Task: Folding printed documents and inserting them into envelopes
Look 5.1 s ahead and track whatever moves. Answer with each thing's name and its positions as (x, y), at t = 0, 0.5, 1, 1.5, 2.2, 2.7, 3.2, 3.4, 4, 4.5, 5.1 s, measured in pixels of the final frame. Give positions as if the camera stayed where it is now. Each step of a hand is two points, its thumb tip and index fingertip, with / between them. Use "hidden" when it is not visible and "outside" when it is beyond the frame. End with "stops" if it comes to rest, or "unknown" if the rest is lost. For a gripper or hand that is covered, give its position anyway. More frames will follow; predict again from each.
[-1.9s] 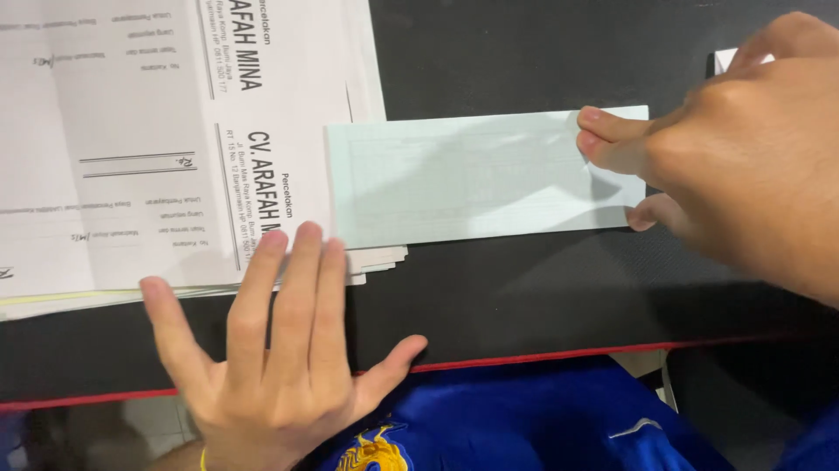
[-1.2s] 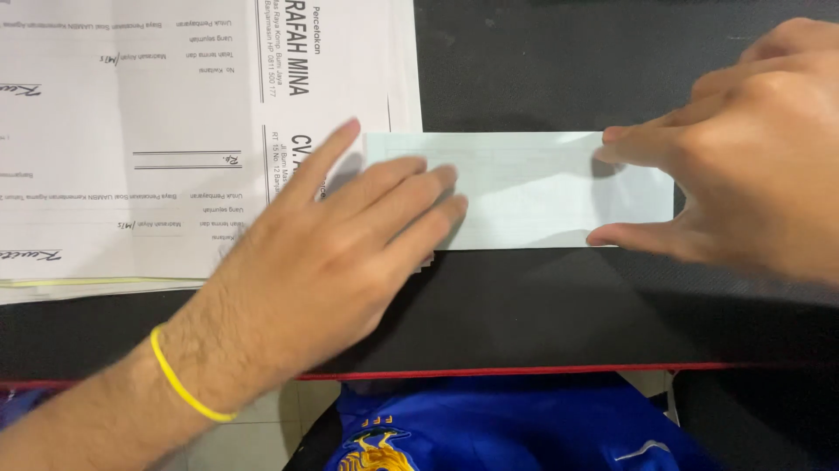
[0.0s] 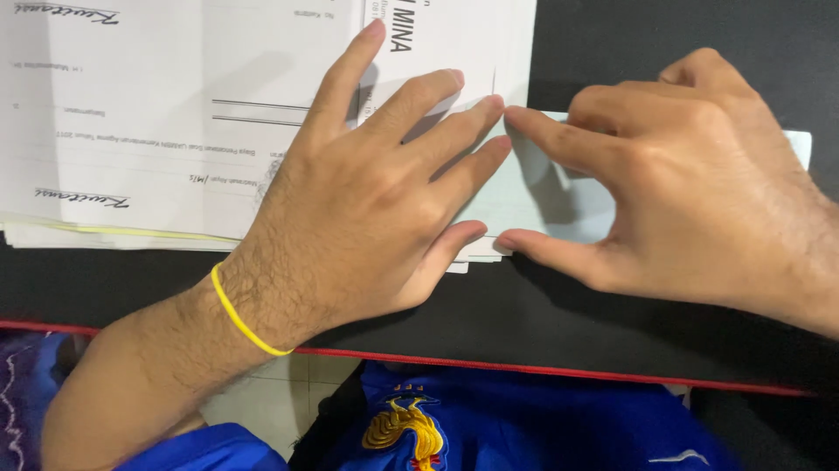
light blue folded paper: (570, 190) (590, 184) (605, 176) (648, 192) (687, 208) (714, 216) (746, 192) (761, 220) (804, 323) outside outside
white envelope: outside outside outside outside outside outside outside outside outside (602, 223) (667, 290)
left hand: (482, 235)/(490, 143) (475, 220)/(492, 145) (469, 214)/(492, 141) (538, 206)/(530, 132) outside outside outside outside outside/(821, 59) (485, 17)/(517, 74) outside
right hand: (508, 243)/(512, 105) (528, 247)/(537, 109) (729, 252)/(774, 144) (702, 265)/(705, 165) (721, 277)/(719, 175) (735, 279)/(733, 157) (752, 255)/(794, 130) (805, 236)/(811, 126) outside/(836, 304) outside outside

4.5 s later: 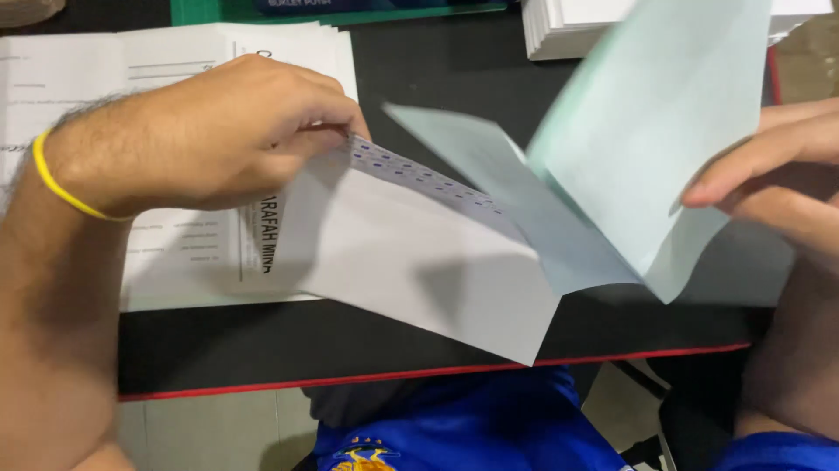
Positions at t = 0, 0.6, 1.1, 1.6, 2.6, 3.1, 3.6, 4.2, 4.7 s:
light blue folded paper: (636, 150) (533, 137) (580, 164) (574, 202) (509, 214) (505, 220) (489, 210) (489, 225) (477, 241)
white envelope: (426, 249) (426, 285) (424, 260) (424, 251) (428, 273) (442, 275) (443, 268) (440, 266) (446, 263)
left hand: (315, 135)/(353, 161) (518, 192)/(501, 144) (481, 206)/(412, 179) (471, 277)/(445, 215) (467, 269)/(462, 262) (469, 283)/(472, 269) (466, 273)/(470, 261) (465, 261)/(485, 262) (466, 271)/(484, 264)
right hand: (719, 183)/(687, 191) (578, 198)/(581, 94) (613, 156)/(592, 136) (578, 177)/(555, 141) (493, 188)/(475, 149) (497, 201)/(476, 167) (490, 190)/(483, 182) (516, 229)/(492, 207) (506, 258)/(506, 234)

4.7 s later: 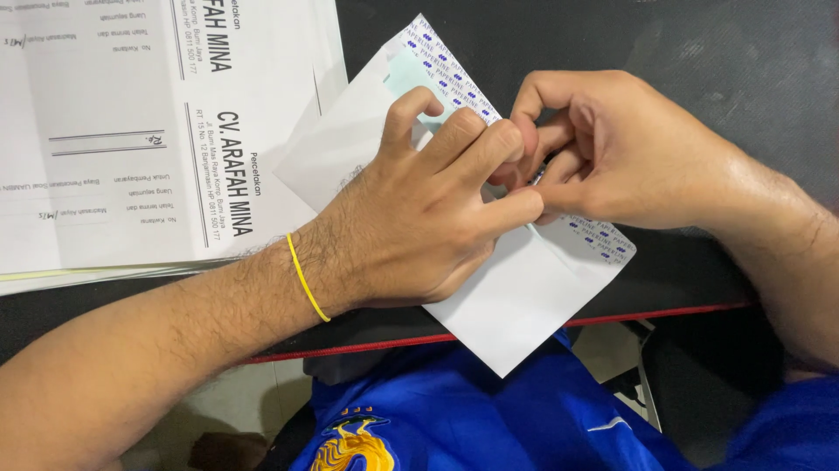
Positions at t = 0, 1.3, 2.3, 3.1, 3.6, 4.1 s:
white envelope: (456, 203) (463, 220) (457, 198) (428, 194) (484, 183) (542, 143)
left hand: (478, 213)/(503, 203) (523, 181)/(501, 194) (462, 101)/(481, 145) (453, 108)/(459, 97) (460, 129)/(475, 125) (512, 222)/(530, 105)
right hand: (524, 196)/(528, 165) (537, 186)/(498, 181) (550, 185)/(533, 69) (510, 202)/(483, 121) (522, 206)/(507, 88) (527, 203)/(525, 35)

